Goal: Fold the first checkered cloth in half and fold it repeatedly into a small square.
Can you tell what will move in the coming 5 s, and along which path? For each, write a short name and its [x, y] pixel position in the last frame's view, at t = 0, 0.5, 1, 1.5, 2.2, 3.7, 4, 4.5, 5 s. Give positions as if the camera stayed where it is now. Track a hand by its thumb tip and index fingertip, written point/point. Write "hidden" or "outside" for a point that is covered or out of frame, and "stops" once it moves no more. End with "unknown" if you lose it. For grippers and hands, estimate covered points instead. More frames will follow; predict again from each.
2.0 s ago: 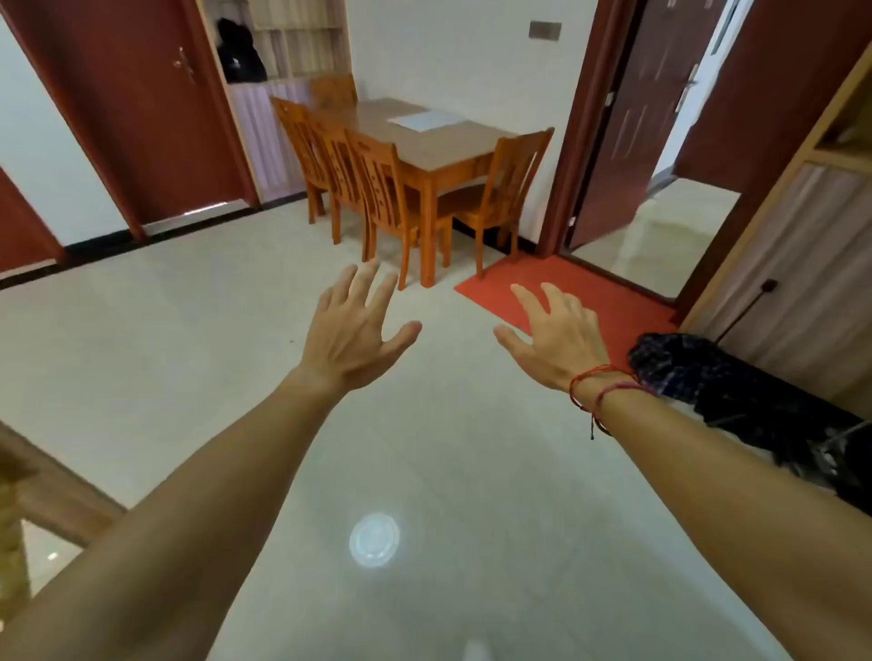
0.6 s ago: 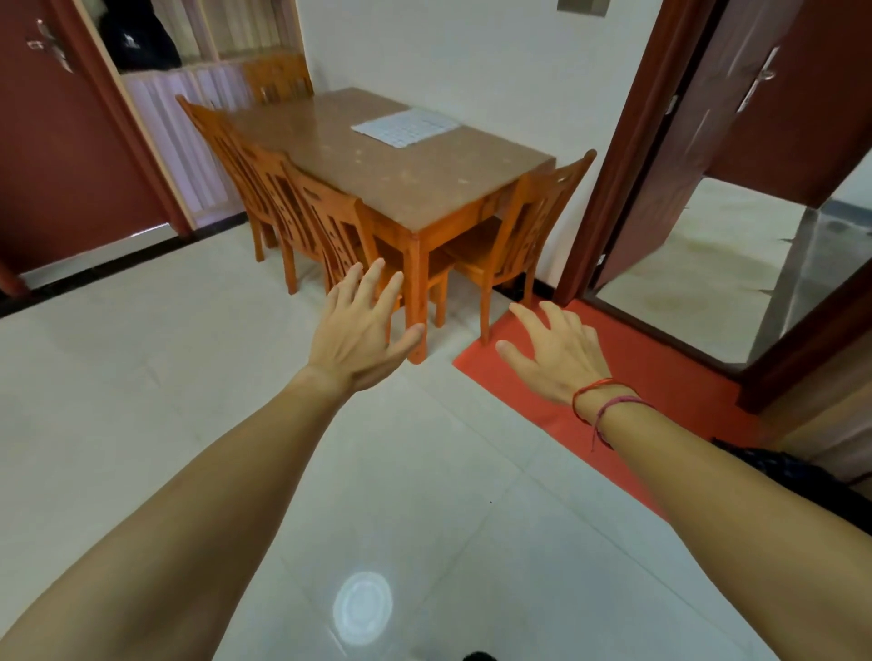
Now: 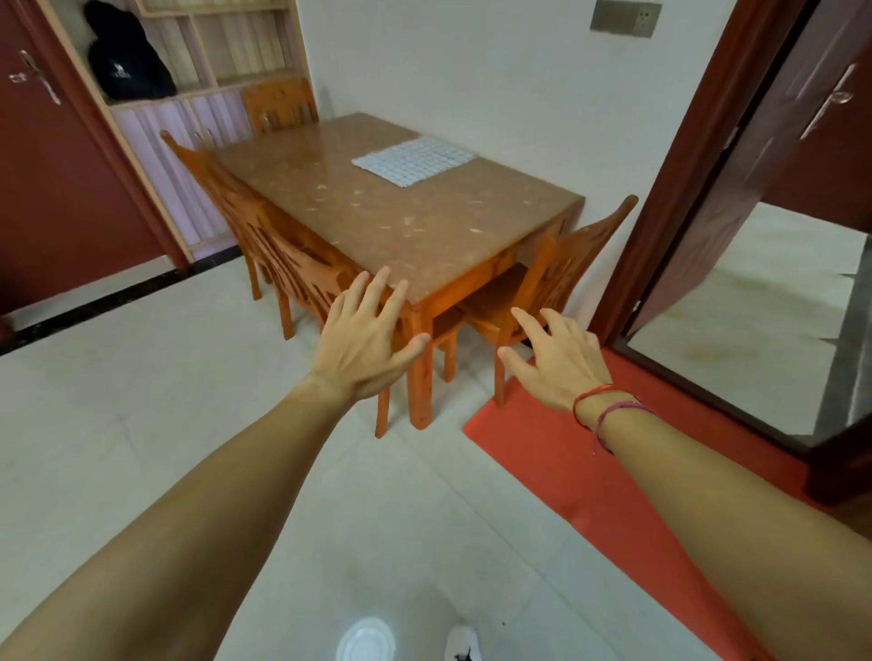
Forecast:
left hand: [427, 330]/[400, 279] [429, 241]/[411, 209] [409, 187]/[397, 168] [406, 173]/[395, 159] [411, 148]/[398, 138] [401, 175]/[393, 165] [400, 179]/[398, 176] [404, 176]/[404, 179] [385, 188]/[387, 184]
right hand: [503, 346]/[517, 307] [484, 254]/[494, 230] [454, 199]/[463, 179] [443, 178]/[452, 166] [440, 147]/[442, 136] [411, 179]/[414, 169] [411, 183]/[414, 172] [413, 184]/[411, 175] [428, 180]/[429, 181]

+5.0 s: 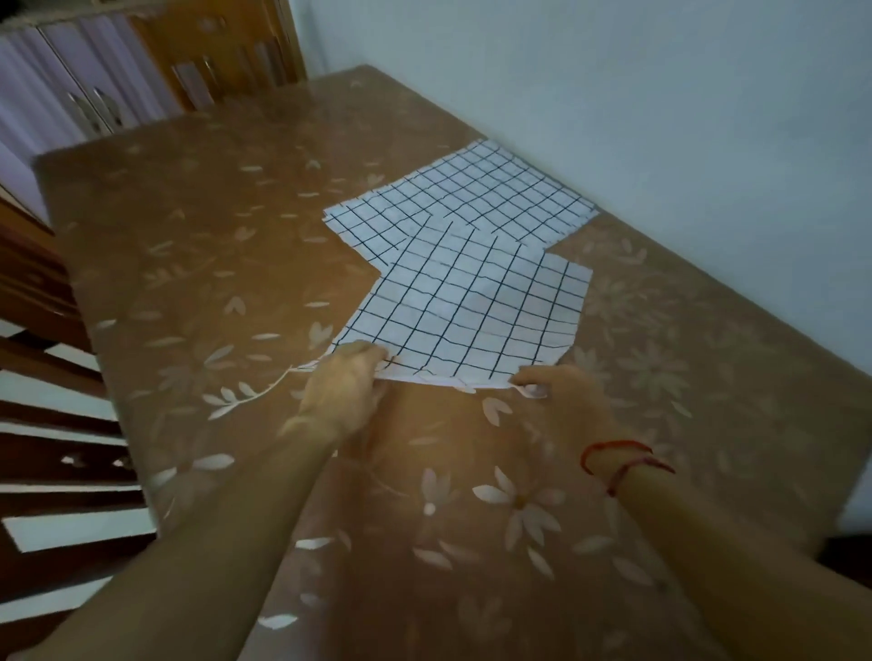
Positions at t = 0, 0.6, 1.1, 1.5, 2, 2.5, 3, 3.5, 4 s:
white checkered cloth: [470, 305] [484, 472] [484, 619] [485, 575] [482, 524] stops
left hand: [379, 381]/[385, 360] [350, 556]/[342, 563] outside/[307, 647] [317, 528]/[324, 537] [348, 448]/[341, 456] [418, 557]/[417, 507] outside/[448, 625] outside/[389, 625] outside/[333, 638]
right hand: [506, 390]/[506, 385] [645, 562]/[675, 582] outside [644, 559]/[684, 599] [606, 490]/[629, 511] [579, 516]/[590, 484] outside/[504, 615] outside/[421, 635] outside/[515, 615]

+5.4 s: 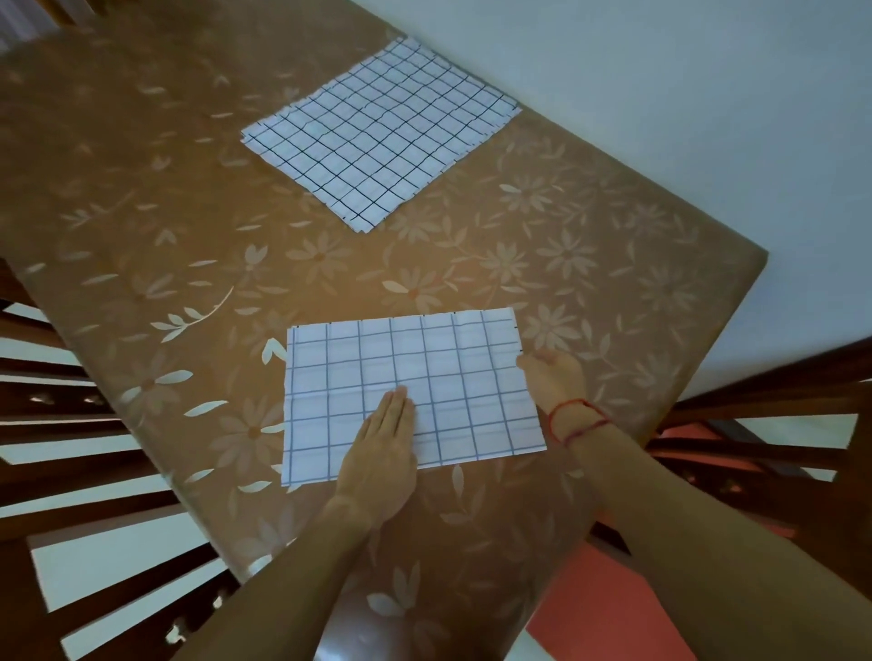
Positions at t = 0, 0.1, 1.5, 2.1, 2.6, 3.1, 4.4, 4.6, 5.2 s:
white checkered cloth: [409, 393] [410, 394] [432, 420] [406, 457] [405, 435] [404, 421] [403, 419] [403, 414] [404, 422]
left hand: [407, 435]/[406, 389] [407, 435]/[405, 388] [355, 491]/[390, 437] [342, 550]/[356, 505] [321, 461]/[329, 466] [344, 461]/[331, 415] [326, 482]/[315, 466] [326, 472]/[316, 457] [333, 494]/[335, 482]
right hand: [518, 361]/[522, 375] [516, 358]/[520, 372] [508, 511]/[506, 489] [508, 520]/[524, 532] [478, 433]/[486, 443] [472, 398]/[484, 411] [481, 437]/[484, 408] [477, 437]/[482, 405] [483, 438]/[487, 416]

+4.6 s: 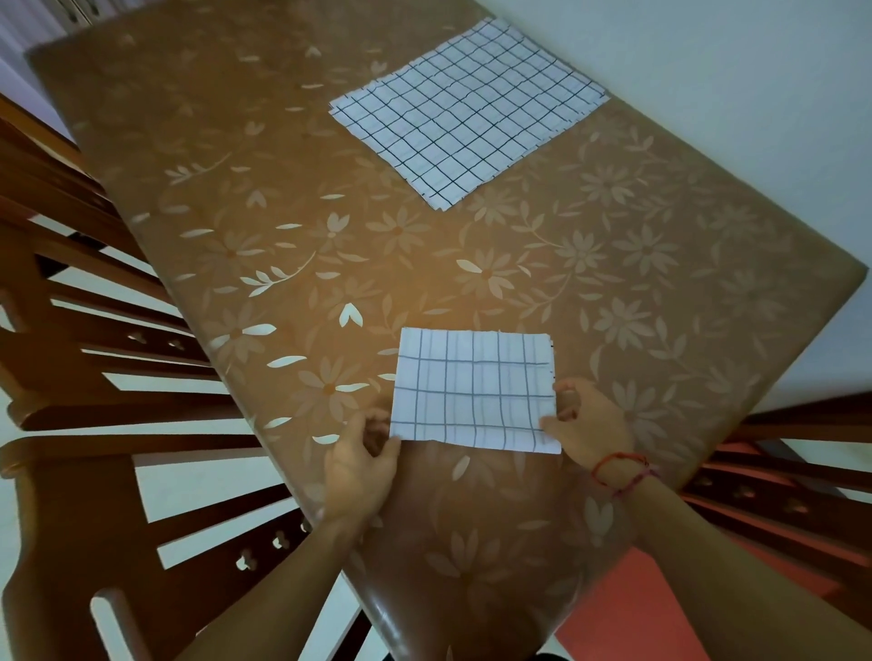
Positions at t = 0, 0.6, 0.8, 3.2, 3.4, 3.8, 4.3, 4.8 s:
white checkered cloth: [476, 388] [477, 396] [477, 395] [479, 397] [485, 396] [495, 402] [487, 435] [477, 459]
left hand: [400, 433]/[393, 418] [406, 455]/[407, 444] [414, 486]/[418, 450] [409, 497]/[416, 448] [412, 495]/[415, 447] [452, 481]/[449, 424] [416, 521]/[434, 457] [415, 523]/[423, 474]
right hand: [545, 420]/[552, 390] [552, 421]/[558, 400] [491, 447]/[497, 405] [537, 381]/[545, 388] [545, 387]/[544, 398] [521, 452]/[527, 458] [521, 510]/[527, 478] [554, 497]/[537, 490]

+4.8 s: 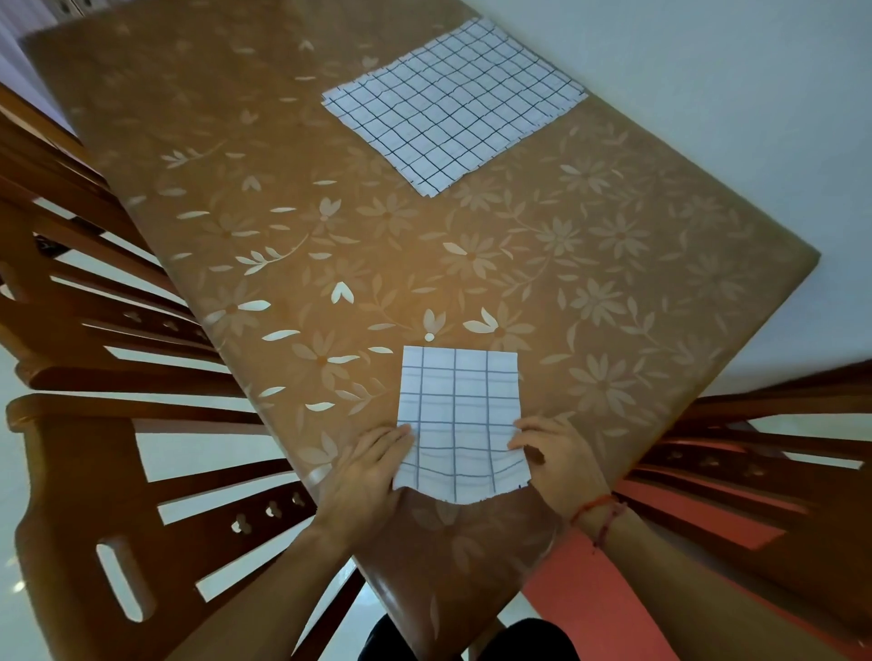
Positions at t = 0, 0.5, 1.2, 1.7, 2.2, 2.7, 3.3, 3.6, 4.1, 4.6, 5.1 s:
white checkered cloth: [461, 423] [462, 395] [460, 387] [460, 386] [460, 386] [460, 386] [460, 386] [461, 385] [467, 382] [456, 401] [455, 424]
left hand: [402, 480]/[410, 436] [401, 429]/[408, 401] [402, 409]/[395, 373] [405, 399]/[407, 366] [404, 399]/[404, 363] [405, 400]/[404, 363] [406, 400]/[405, 364] [407, 400]/[405, 365] [409, 399]/[411, 354] [426, 446]/[431, 410] [417, 463]/[423, 437]
right hand: [531, 457]/[515, 450] [515, 418]/[510, 412] [509, 395]/[516, 382] [420, 393]/[424, 354] [438, 400]/[456, 355] [478, 406]/[499, 361] [475, 398]/[479, 345] [473, 381]/[454, 343] [505, 368]/[504, 371] [484, 430]/[485, 427] [504, 460]/[500, 437]

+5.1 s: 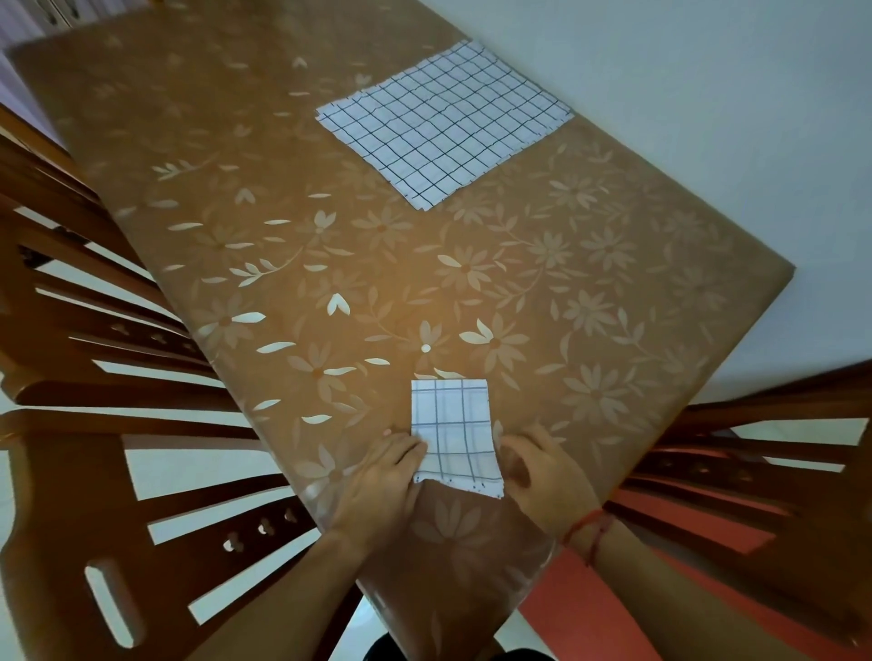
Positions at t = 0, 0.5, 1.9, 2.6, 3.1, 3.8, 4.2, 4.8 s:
white checkered cloth: [455, 435] [451, 417] [456, 397] [456, 397] [454, 401] [456, 406] [513, 410] [629, 432]
left hand: [417, 474]/[422, 448] [413, 444]/[416, 429] [410, 423]/[411, 391] [409, 421]/[411, 388] [415, 415]/[423, 378] [419, 404]/[422, 394] [466, 398]/[460, 388] [564, 394]/[569, 389]
right hand: [503, 470]/[499, 447] [480, 445]/[483, 436] [422, 421]/[418, 382] [465, 427]/[476, 385] [461, 430]/[463, 385] [474, 413]/[485, 408] [534, 425]/[536, 418] [629, 455]/[631, 453]

